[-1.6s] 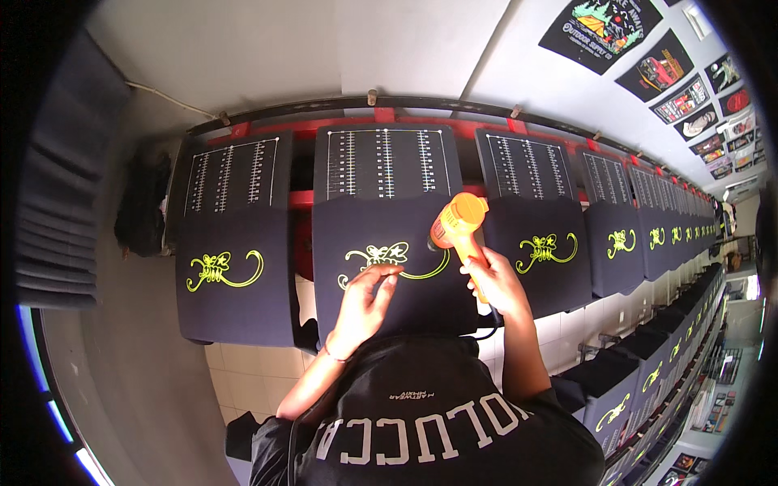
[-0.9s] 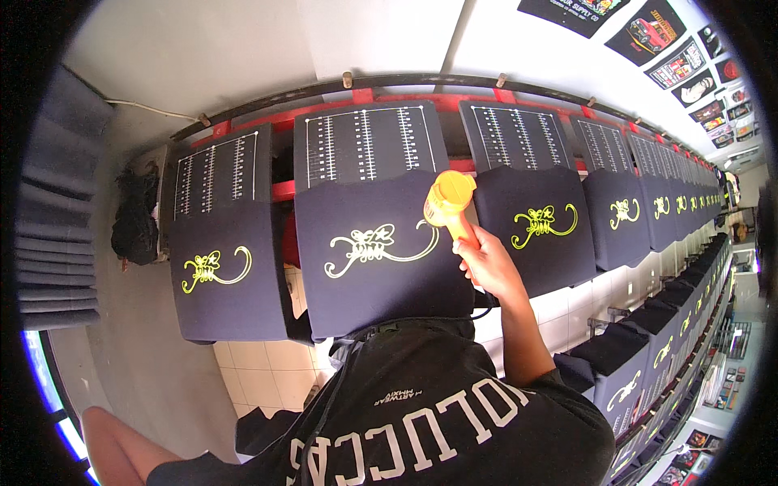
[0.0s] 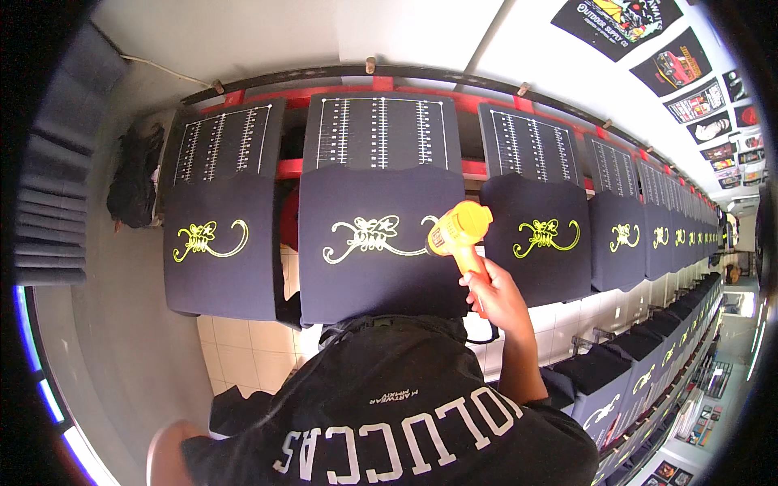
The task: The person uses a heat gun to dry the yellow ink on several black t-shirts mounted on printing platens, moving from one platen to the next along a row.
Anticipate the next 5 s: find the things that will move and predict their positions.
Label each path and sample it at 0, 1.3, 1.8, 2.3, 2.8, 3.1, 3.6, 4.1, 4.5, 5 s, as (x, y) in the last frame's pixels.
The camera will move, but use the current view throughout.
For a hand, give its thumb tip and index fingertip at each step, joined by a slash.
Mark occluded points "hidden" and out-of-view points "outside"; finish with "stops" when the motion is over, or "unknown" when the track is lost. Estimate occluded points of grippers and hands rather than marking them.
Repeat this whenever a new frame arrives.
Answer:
orange heat gun: (459, 234) (410, 211) (403, 198) (378, 207) (371, 207) (392, 218) (408, 234) (382, 228) (363, 222) (355, 208)
black power cord: hidden (244, 335) (160, 363) (228, 368) (246, 388) stops
left hand: (106, 441)/(101, 417) (189, 331)/(201, 333) (120, 393)/(133, 387) (140, 425)/(152, 406) (166, 259)/(172, 257) (189, 279)/(182, 280) (196, 277)/(184, 281) stops
right hand: (467, 276)/(463, 268) (422, 254)/(424, 248) (408, 239)/(412, 240) (384, 248)/(386, 243) (377, 249)/(379, 243) (397, 260)/(397, 253) (410, 279)/(412, 267) (390, 275)/(392, 267) (377, 267)/(379, 255) (367, 250)/(369, 241)

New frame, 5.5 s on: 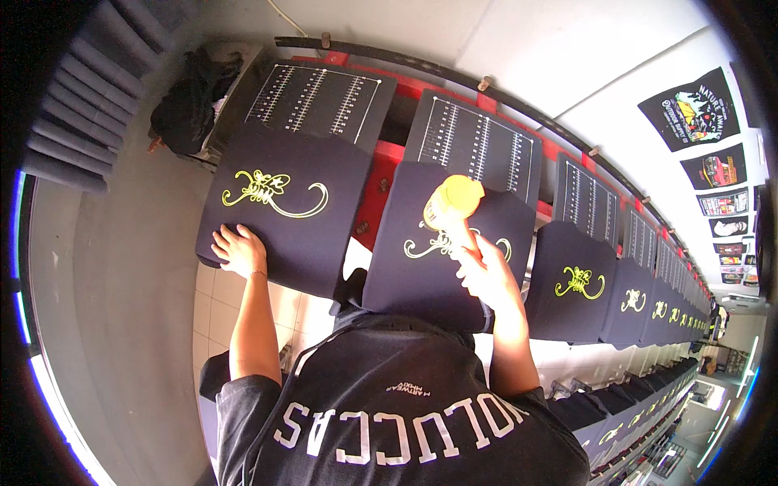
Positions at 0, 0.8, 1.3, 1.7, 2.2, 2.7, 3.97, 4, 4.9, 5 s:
orange heat gun: (453, 208) (479, 235) (460, 240) (437, 241) (433, 226) (449, 243) (309, 160) (309, 160) (328, 179) (322, 181)
black power cord: (295, 364) (295, 364) (295, 364) (295, 364) (295, 364) (295, 364) (148, 277) (147, 276) (138, 265) (138, 273)
left hand: (239, 227)/(222, 227) (239, 227)/(221, 227) (239, 226)/(222, 226) (239, 226)/(222, 226) (240, 226)/(223, 226) (235, 226)/(223, 229) (60, 347)/(62, 345) (59, 344)/(61, 341) (51, 328)/(55, 323) (50, 323)/(55, 316)
right hand: (459, 251)/(457, 245) (480, 279)/(479, 267) (465, 286)/(463, 270) (448, 287)/(446, 279) (442, 272)/(441, 262) (461, 286)/(458, 274) (301, 197)/(308, 197) (301, 198)/(308, 197) (314, 218)/(323, 214) (309, 220)/(319, 216)

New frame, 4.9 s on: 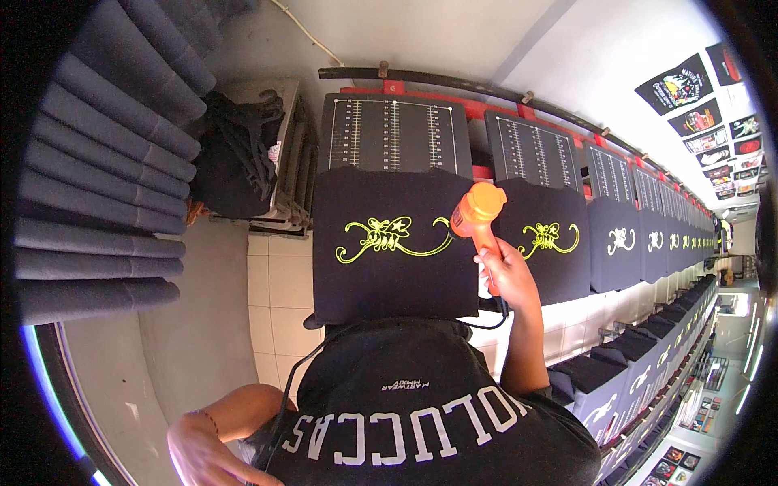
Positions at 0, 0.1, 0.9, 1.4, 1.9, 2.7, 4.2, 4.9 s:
orange heat gun: (479, 215) (476, 218) (440, 237) (412, 216) (428, 207) (390, 203) (372, 206) (380, 212)
left hand: outside outside (320, 273)/(309, 261) (322, 273)/(313, 266) (317, 258)/(320, 264) (317, 284)/(323, 289) (314, 274)/(318, 283) (313, 274)/(316, 283)
right hand: (484, 252)/(479, 246) (481, 255)/(477, 249) (454, 277)/(449, 267) (429, 258)/(426, 251) (439, 245)/(436, 235) (410, 238)/(407, 230) (400, 238)/(397, 233) (405, 248)/(403, 237)

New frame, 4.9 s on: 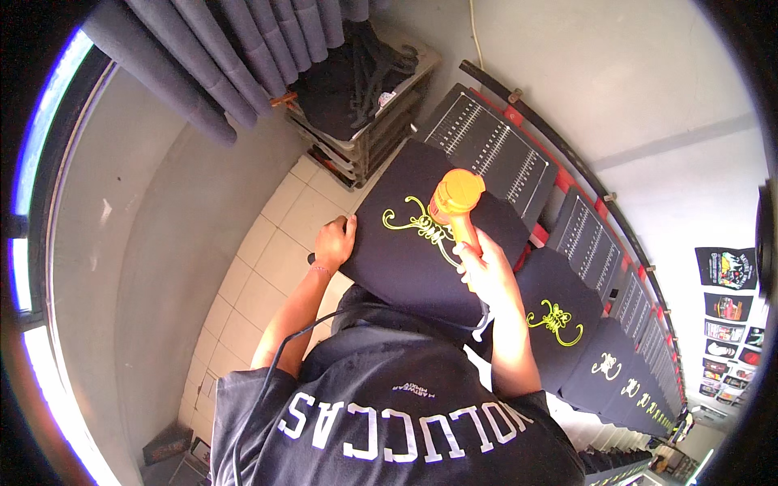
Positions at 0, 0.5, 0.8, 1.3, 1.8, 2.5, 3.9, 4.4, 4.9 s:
orange heat gun: (456, 203) (467, 219) (467, 227) (443, 211) (413, 206) (410, 191) (444, 194) (462, 226) (512, 260)
left hand: (353, 218)/(347, 228) (353, 217)/(347, 227) (353, 218)/(347, 228) (349, 221)/(347, 231) (339, 254)/(338, 253) (337, 261)/(337, 251) (338, 232)/(336, 214) (393, 222)/(382, 194) (395, 232)/(382, 205)
right hand: (458, 245)/(458, 236) (472, 263)/(471, 251) (474, 272)/(471, 264) (450, 256)/(448, 247) (423, 250)/(421, 245) (416, 236)/(414, 229) (449, 232)/(446, 225) (464, 271)/(461, 265) (510, 301)/(507, 292)

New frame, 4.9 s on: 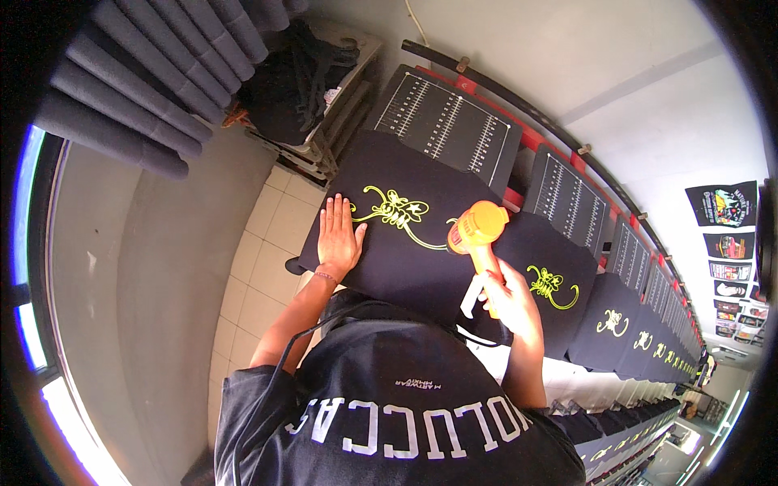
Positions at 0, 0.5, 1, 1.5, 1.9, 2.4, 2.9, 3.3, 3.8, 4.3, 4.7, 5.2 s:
orange heat gun: (478, 232) (482, 205) (410, 183) (350, 192) (248, 251) (181, 433) (202, 477) (196, 468) outside outside outside outside
black power cord: (289, 346) (289, 346) (289, 346) (289, 346) (366, 456) (348, 460) outside outside outside outside outside outside
left hand: (362, 224)/(345, 200) (369, 235)/(348, 211) (372, 262)/(355, 237) (194, 428)/(201, 411) outside (191, 432)/(188, 421) (192, 463)/(194, 465) (190, 458)/(191, 458) outside outside outside outside
right hand: (482, 275)/(479, 266) (489, 246)/(484, 235) (428, 224)/(420, 211) (375, 229)/(370, 216) (283, 282)/(276, 269) (189, 426)/(176, 422) (186, 380)/(183, 374) (180, 430)/(177, 421) (180, 468)/(175, 458) (174, 482)/(170, 473) outside outside

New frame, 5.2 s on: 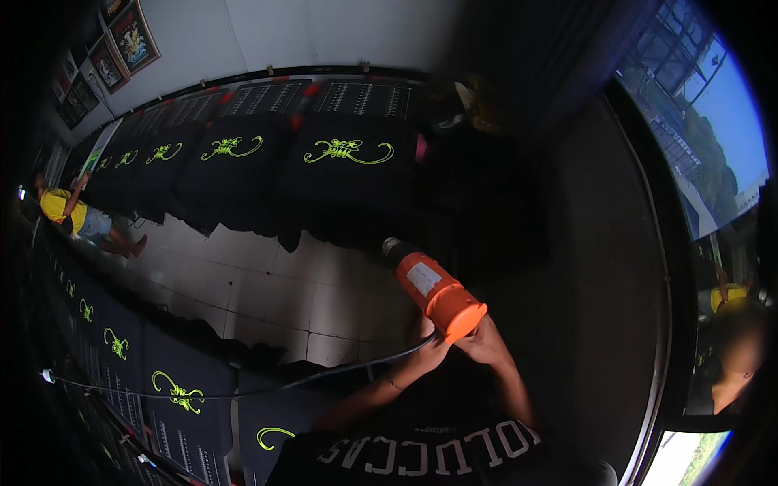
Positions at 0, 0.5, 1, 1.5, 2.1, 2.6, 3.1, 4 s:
orange heat gun: (441, 299) (406, 132) (399, 110) (388, 111) (398, 113) (404, 117) (399, 128) (365, 129)
black power cord: (292, 384) (276, 310) (218, 251) (187, 240) (182, 216) (189, 203) stops
left hand: (455, 324)/(452, 304) (294, 262)/(300, 260) (230, 217)/(235, 224) (170, 213)/(176, 216) (184, 198)/(186, 206) (197, 186)/(195, 193) stops
right hand: (450, 335)/(449, 312) (414, 161)/(413, 168) (400, 125)/(400, 142) (387, 127)/(388, 144) (390, 128)/(391, 144) (397, 134)/(397, 150) (392, 144)/(394, 161) (362, 143)/(365, 163)

